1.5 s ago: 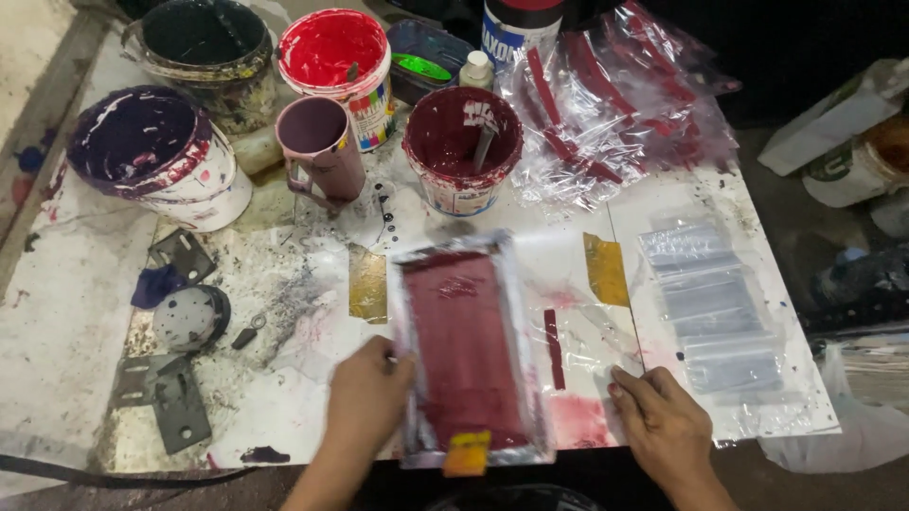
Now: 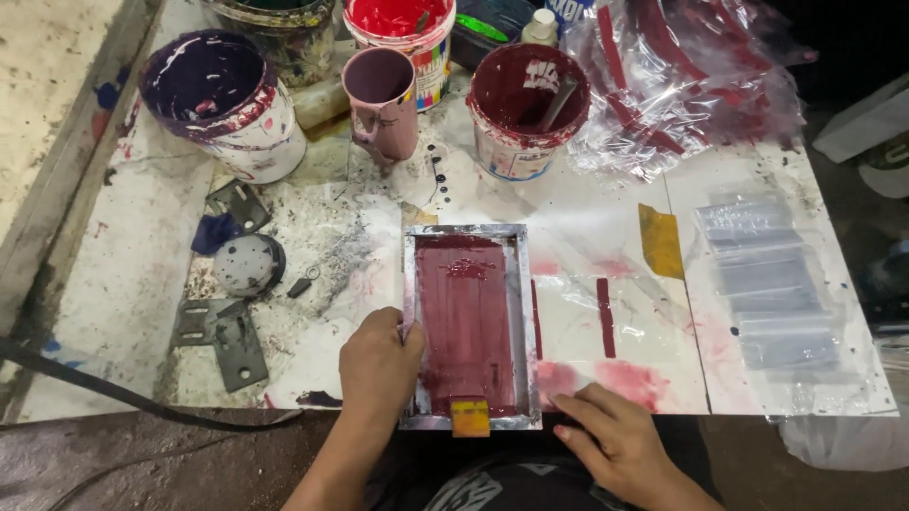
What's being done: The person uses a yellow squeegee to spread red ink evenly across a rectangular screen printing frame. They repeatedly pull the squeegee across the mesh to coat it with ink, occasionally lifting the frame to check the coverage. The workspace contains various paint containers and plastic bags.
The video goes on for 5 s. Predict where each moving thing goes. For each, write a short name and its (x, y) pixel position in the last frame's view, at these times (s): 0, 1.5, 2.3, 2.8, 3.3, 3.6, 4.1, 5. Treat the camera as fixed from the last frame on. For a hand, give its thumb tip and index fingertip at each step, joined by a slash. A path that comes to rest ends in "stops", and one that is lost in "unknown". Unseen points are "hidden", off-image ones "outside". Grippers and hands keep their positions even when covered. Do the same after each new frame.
small yellow squeegee: (470, 417) (470, 417) (470, 417) (470, 417) (467, 371) (457, 258) (456, 255) (440, 256)
left hand: (412, 328)/(401, 345) (407, 327)/(393, 346) (411, 328)/(394, 346) (422, 369)/(401, 318) (450, 399)/(413, 335) (449, 424)/(412, 337) (445, 429)/(413, 355) (448, 429)/(412, 342)
right hand: (561, 426)/(555, 397) (550, 428)/(541, 405) (550, 427)/(540, 404) (496, 442)/(490, 400) (472, 380)/(467, 372) (471, 260)/(452, 252) (464, 255)/(467, 255) (445, 264)/(447, 266)

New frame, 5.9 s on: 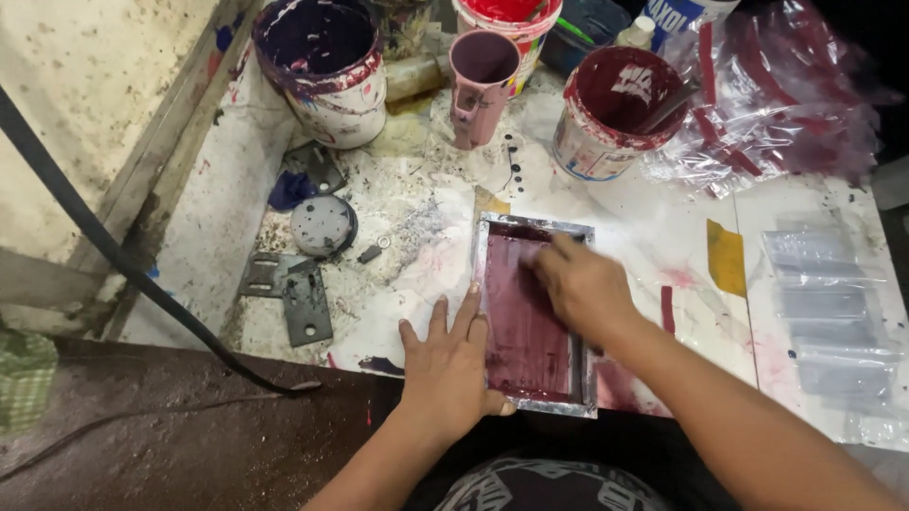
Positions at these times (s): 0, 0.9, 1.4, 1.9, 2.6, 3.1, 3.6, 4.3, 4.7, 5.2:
small yellow squeegee: (531, 263) (532, 250) (539, 260) (536, 231) (523, 392) (529, 233) (535, 385) (541, 378) (541, 315) (537, 235)
right hand: (538, 263)/(545, 264) (544, 248)/(539, 241) (544, 261)/(544, 256) (544, 234)/(539, 229) (541, 397)/(542, 402) (537, 235)/(534, 233) (536, 389)/(544, 389) (551, 387)/(542, 379) (536, 317)/(530, 315) (543, 237)/(539, 232)

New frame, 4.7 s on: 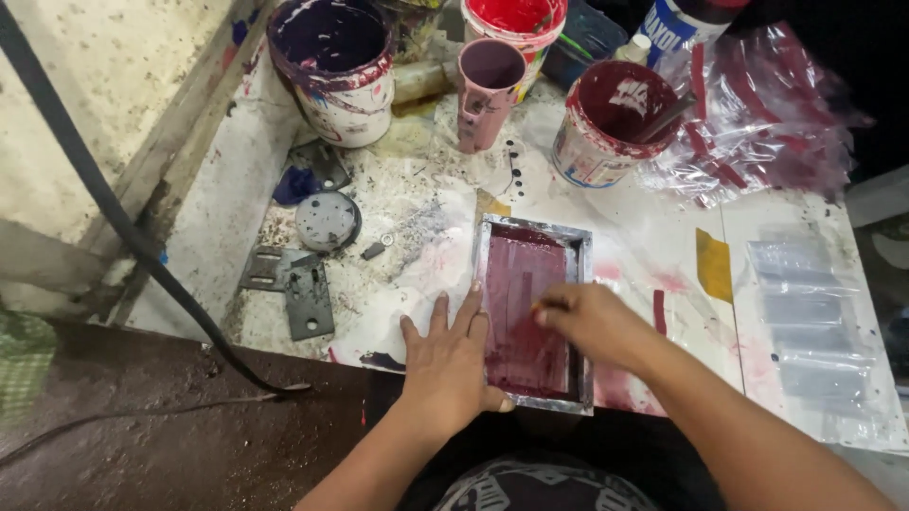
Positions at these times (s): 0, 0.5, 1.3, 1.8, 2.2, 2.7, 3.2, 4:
small yellow squeegee: (541, 314) (537, 238) (522, 252) (521, 389) (540, 375) (524, 259) (525, 390) (532, 251)
right hand: (537, 315)/(530, 314) (543, 240)/(539, 235) (533, 249)/(527, 246) (532, 395)/(535, 400) (541, 375)/(544, 374) (533, 261)/(531, 258) (534, 398)/(538, 402) (543, 254)/(539, 252)

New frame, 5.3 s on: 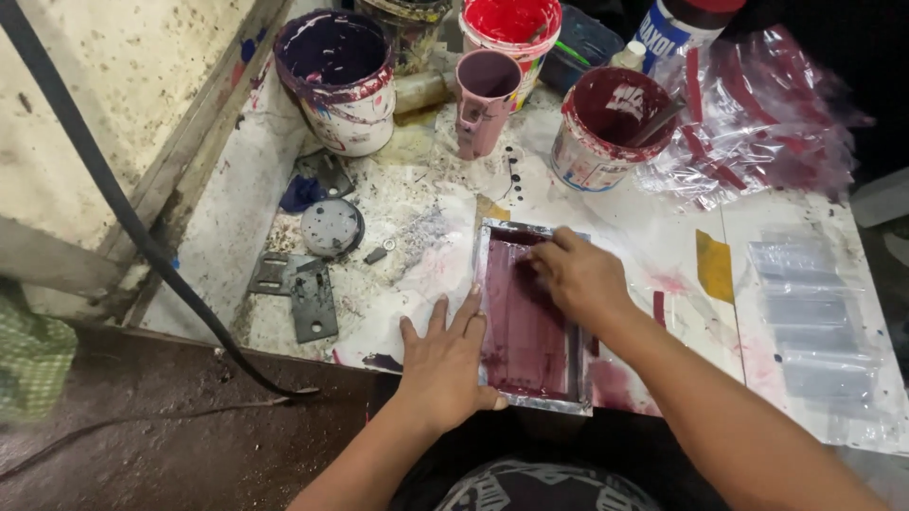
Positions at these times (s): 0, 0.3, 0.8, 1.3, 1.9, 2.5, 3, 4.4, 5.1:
metal screen printing frame with red ink: (531, 317) (531, 315) (531, 313) (533, 315) (528, 314) (525, 315) (516, 315) (490, 303) (355, 242)
small yellow squeegee: (528, 257) (524, 302) (542, 377) (522, 263) (525, 391) (523, 394) (525, 391) (482, 385) (349, 305)
left hand: (507, 405)/(482, 320) (504, 403)/(481, 322) (503, 403)/(481, 323) (504, 405)/(479, 322) (503, 404)/(479, 322) (498, 371)/(479, 318) (489, 347)/(477, 319) (460, 277)/(447, 284) (304, 212)/(306, 217)
right hand: (539, 263)/(536, 256) (547, 308)/(544, 308) (545, 380)/(545, 379) (532, 266)/(530, 263) (532, 406)/(525, 392) (530, 419)/(528, 389) (530, 418)/(534, 387) (719, 360)/(717, 349) (722, 363)/(732, 344)

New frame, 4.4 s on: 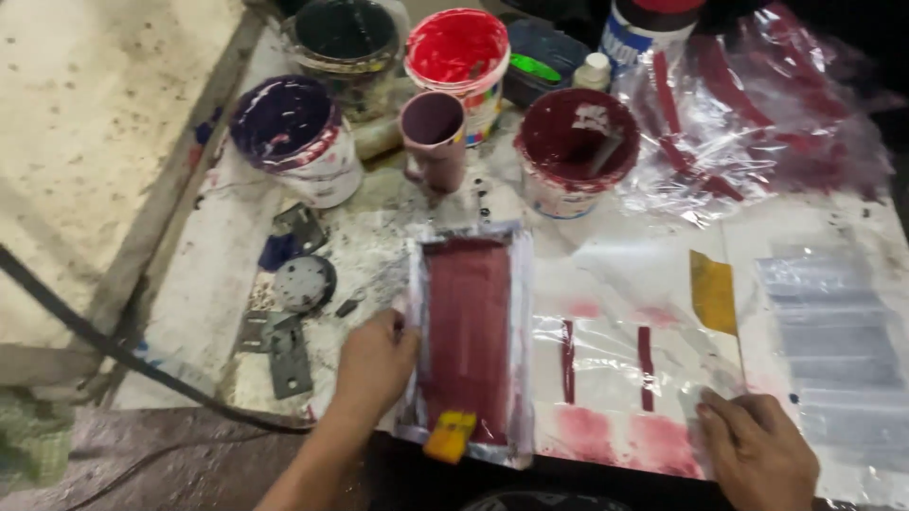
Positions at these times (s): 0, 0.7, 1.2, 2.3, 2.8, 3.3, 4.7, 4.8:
metal screen printing frame with red ink: (467, 343) (338, 288) (331, 273) stops
small yellow squeegee: (450, 436) (317, 361) stops
clear plastic strip with red stripes: (582, 363) (582, 363) (566, 366) (655, 307) (849, 53) (774, 40) (745, 94) (745, 94)
left hand: (413, 331)/(405, 336) (271, 274)/(275, 278) (386, 301)/(363, 299) (501, 286)/(489, 296) (642, 49)/(633, 62) (652, 46)/(655, 47) (814, 379)/(817, 337) (828, 368)/(811, 325)
right hand: (711, 404)/(709, 392) (717, 406)/(729, 384) (718, 404)/(729, 377) (828, 338)/(832, 331) outside outside (853, 385)/(851, 376) (874, 388)/(867, 373)

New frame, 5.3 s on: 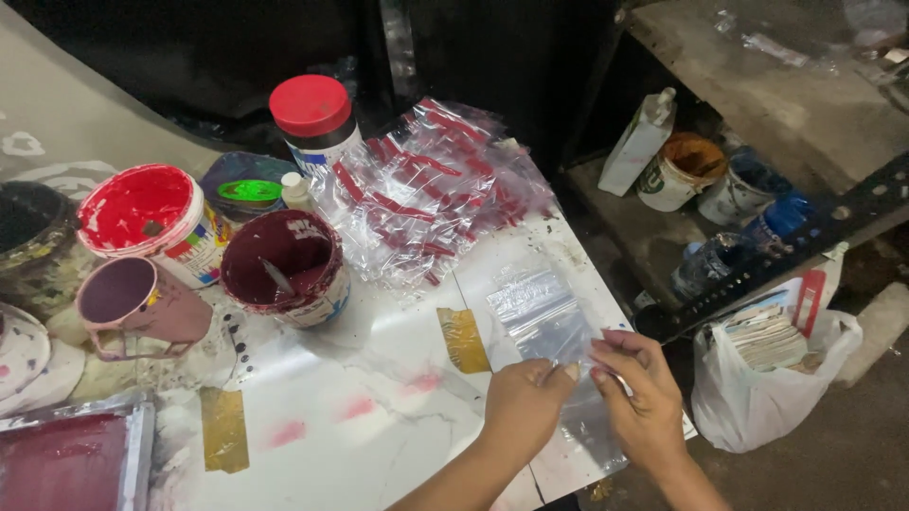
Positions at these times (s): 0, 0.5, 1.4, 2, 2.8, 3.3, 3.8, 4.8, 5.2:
plain clear plastic strip: (579, 380) (519, 360) (454, 491) (399, 477) (374, 472) (369, 460) stops
left hand: (573, 367)/(534, 398) (462, 339)/(479, 334) (395, 467)/(414, 454) (256, 503)/(252, 499) outside/(246, 502) outside/(248, 492) outside/(248, 497) outside/(240, 491) outside/(240, 491)
right hand: (597, 371)/(591, 350) (554, 377)/(544, 372) outside (534, 448)/(532, 447) (494, 410)/(492, 376) (486, 393)/(489, 359) (482, 408)/(486, 375) (494, 419)/(497, 378) (500, 421)/(506, 381)

